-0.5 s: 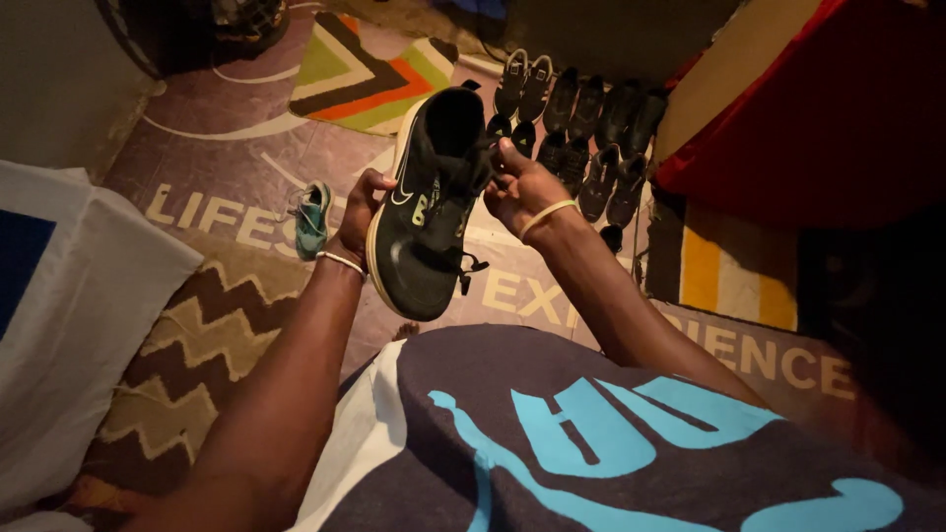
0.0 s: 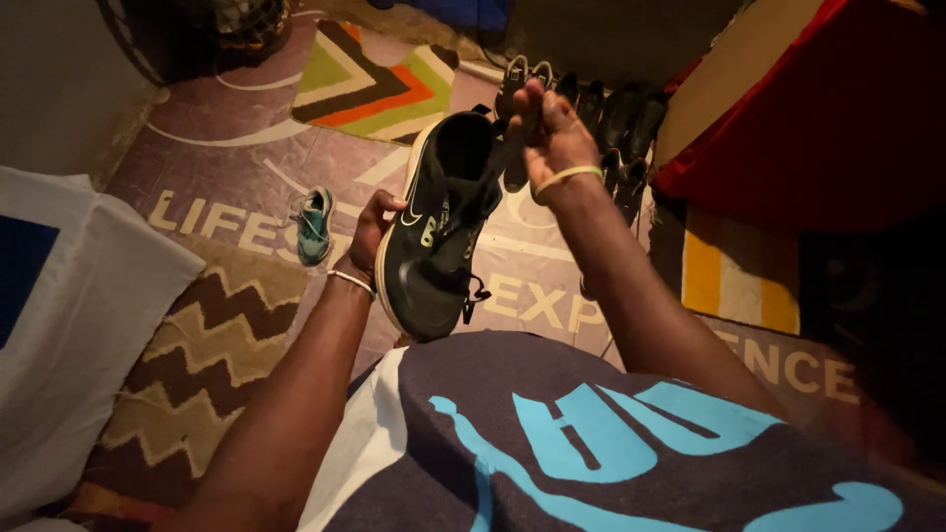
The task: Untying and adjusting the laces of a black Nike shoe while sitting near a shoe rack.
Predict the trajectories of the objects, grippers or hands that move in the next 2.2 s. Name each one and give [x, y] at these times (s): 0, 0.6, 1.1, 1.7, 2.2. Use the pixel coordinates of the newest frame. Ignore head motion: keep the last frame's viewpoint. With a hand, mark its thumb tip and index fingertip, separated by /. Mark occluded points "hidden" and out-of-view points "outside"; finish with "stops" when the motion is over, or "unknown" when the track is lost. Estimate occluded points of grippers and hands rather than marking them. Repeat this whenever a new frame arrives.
black shoelace: [498, 160] [525, 126] [524, 124] [534, 111] [535, 109]
right hand: [553, 94]/[552, 97] [616, 5]/[626, 11] outside outside outside

